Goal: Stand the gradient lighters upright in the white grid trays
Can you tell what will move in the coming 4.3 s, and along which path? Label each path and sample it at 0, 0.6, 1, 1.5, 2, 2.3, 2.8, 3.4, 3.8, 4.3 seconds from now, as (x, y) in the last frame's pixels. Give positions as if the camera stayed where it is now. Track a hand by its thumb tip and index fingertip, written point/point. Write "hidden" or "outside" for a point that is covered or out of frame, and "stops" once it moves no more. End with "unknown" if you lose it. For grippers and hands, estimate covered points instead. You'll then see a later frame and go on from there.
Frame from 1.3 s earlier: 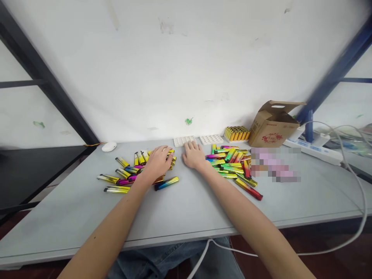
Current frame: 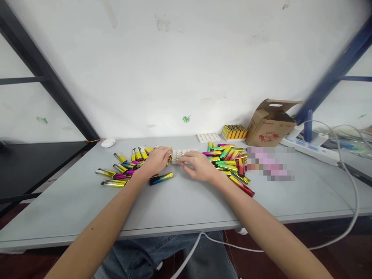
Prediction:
blue-gold gradient lighter: (162, 178) (173, 176) (194, 149) (199, 148) (197, 151) stops
left hand: (170, 151)/(173, 153) (163, 148)/(167, 147) (181, 159)/(183, 157) (189, 168)/(192, 163) (186, 167)/(189, 168) (187, 167)/(190, 168) stops
right hand: (183, 165)/(177, 164) (173, 178)/(170, 175) (191, 142)/(188, 145) (201, 137)/(198, 148) (197, 141)/(197, 152) (197, 141)/(197, 151) (200, 137)/(195, 146) (199, 140)/(198, 149) stops

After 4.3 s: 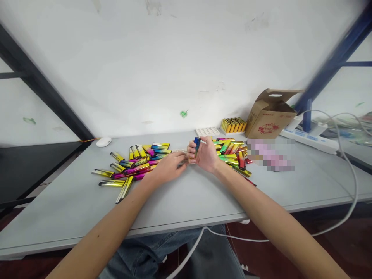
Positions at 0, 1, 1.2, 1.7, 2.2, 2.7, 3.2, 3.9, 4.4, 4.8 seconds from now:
blue-gold gradient lighter: (196, 146) (194, 147) (195, 144) (187, 141) (174, 145) stops
blue-gold gradient lighter: hidden hidden hidden hidden hidden hidden hidden (185, 142) (188, 143) (198, 129)
left hand: (187, 163)/(191, 162) (187, 164)/(191, 162) (186, 161)/(190, 159) (172, 154)/(167, 147) (157, 145)/(157, 139) (161, 151)/(167, 147) (162, 153)/(169, 145) (160, 150)/(161, 140) (161, 150)/(164, 145) (165, 150)/(162, 141)
right hand: (198, 137)/(198, 146) (194, 141)/(192, 147) (198, 134)/(192, 138) (183, 144)/(180, 142) (170, 146)/(169, 145) (171, 147)/(169, 146) (172, 153)/(172, 144) (189, 144)/(188, 148) (193, 145)/(190, 140) (199, 134)/(199, 125)

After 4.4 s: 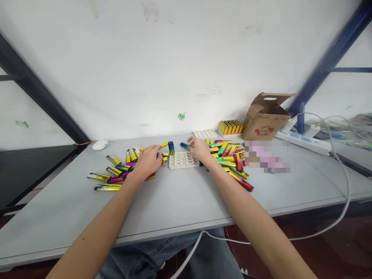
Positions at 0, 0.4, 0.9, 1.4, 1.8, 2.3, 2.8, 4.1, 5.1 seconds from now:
blue-gold gradient lighter: (185, 146) (196, 132) (196, 139) (188, 142) (185, 144) (186, 145) (186, 143) (177, 148) (177, 148)
right hand: (191, 148)/(187, 143) (196, 136)/(196, 128) (198, 124)/(196, 136) (188, 135)/(189, 142) (183, 139)/(185, 144) (184, 138)/(186, 147) (188, 133)/(183, 138) (177, 149)/(175, 145) (179, 150)/(179, 145)

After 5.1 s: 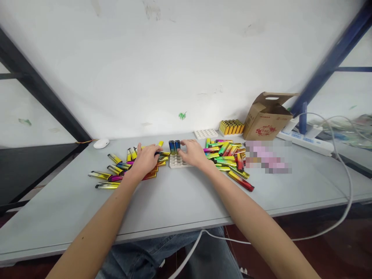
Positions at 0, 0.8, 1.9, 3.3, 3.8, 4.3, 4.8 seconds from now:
blue-gold gradient lighter: (162, 153) (168, 142) (194, 139) (185, 142) (188, 141) (189, 141) (183, 146)
left hand: (156, 155)/(163, 154) (168, 145)/(163, 132) (171, 150)/(168, 141) (168, 147)/(167, 140) (168, 147)/(168, 141) (157, 149)/(162, 144) (161, 153)/(163, 148)
right hand: (179, 150)/(179, 144) (172, 147)/(173, 136) (196, 127)/(191, 137) (186, 137)/(184, 141) (190, 131)/(186, 136) (186, 135)/(183, 137) (181, 146)/(178, 145)

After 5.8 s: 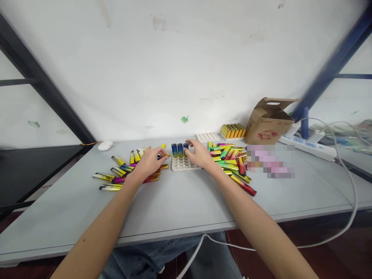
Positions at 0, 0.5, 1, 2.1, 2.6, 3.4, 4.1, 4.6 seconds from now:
blue-gold gradient lighter: (163, 156) (165, 141) (175, 143) (192, 137) (191, 141) (192, 144) stops
left hand: (167, 156)/(166, 156) (160, 139)/(156, 135) (175, 149)/(171, 145) (164, 138)/(179, 154) (164, 137)/(177, 156) (161, 136)/(167, 153) (159, 135)/(165, 154) (159, 138)/(163, 147)
right hand: (185, 148)/(184, 143) (175, 150)/(176, 145) (184, 136)/(182, 136) (193, 130)/(190, 130) (199, 126)/(191, 138) (194, 135)/(192, 143) (189, 139)/(187, 146) (193, 133)/(187, 143)

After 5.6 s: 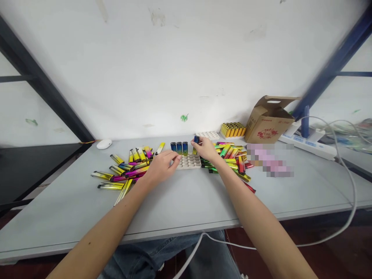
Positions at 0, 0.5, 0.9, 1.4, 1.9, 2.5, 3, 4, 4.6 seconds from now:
blue-gold gradient lighter: hidden hidden hidden hidden hidden hidden hidden (155, 145) (168, 148)
left hand: (180, 157)/(179, 162) (174, 153)/(176, 156) (182, 160)/(183, 165) (183, 161)/(184, 166) (163, 155)/(158, 152) (165, 152)/(168, 150) (157, 155)/(162, 157) (158, 147)/(158, 143) (174, 150)/(165, 145)
right hand: (192, 142)/(192, 144) (188, 147)/(189, 145) (189, 148)/(188, 143) (190, 151)/(187, 143) (190, 154)/(188, 150) (189, 153)/(189, 151) (189, 152)/(190, 151) (187, 153)/(190, 140) (179, 147)/(174, 144)

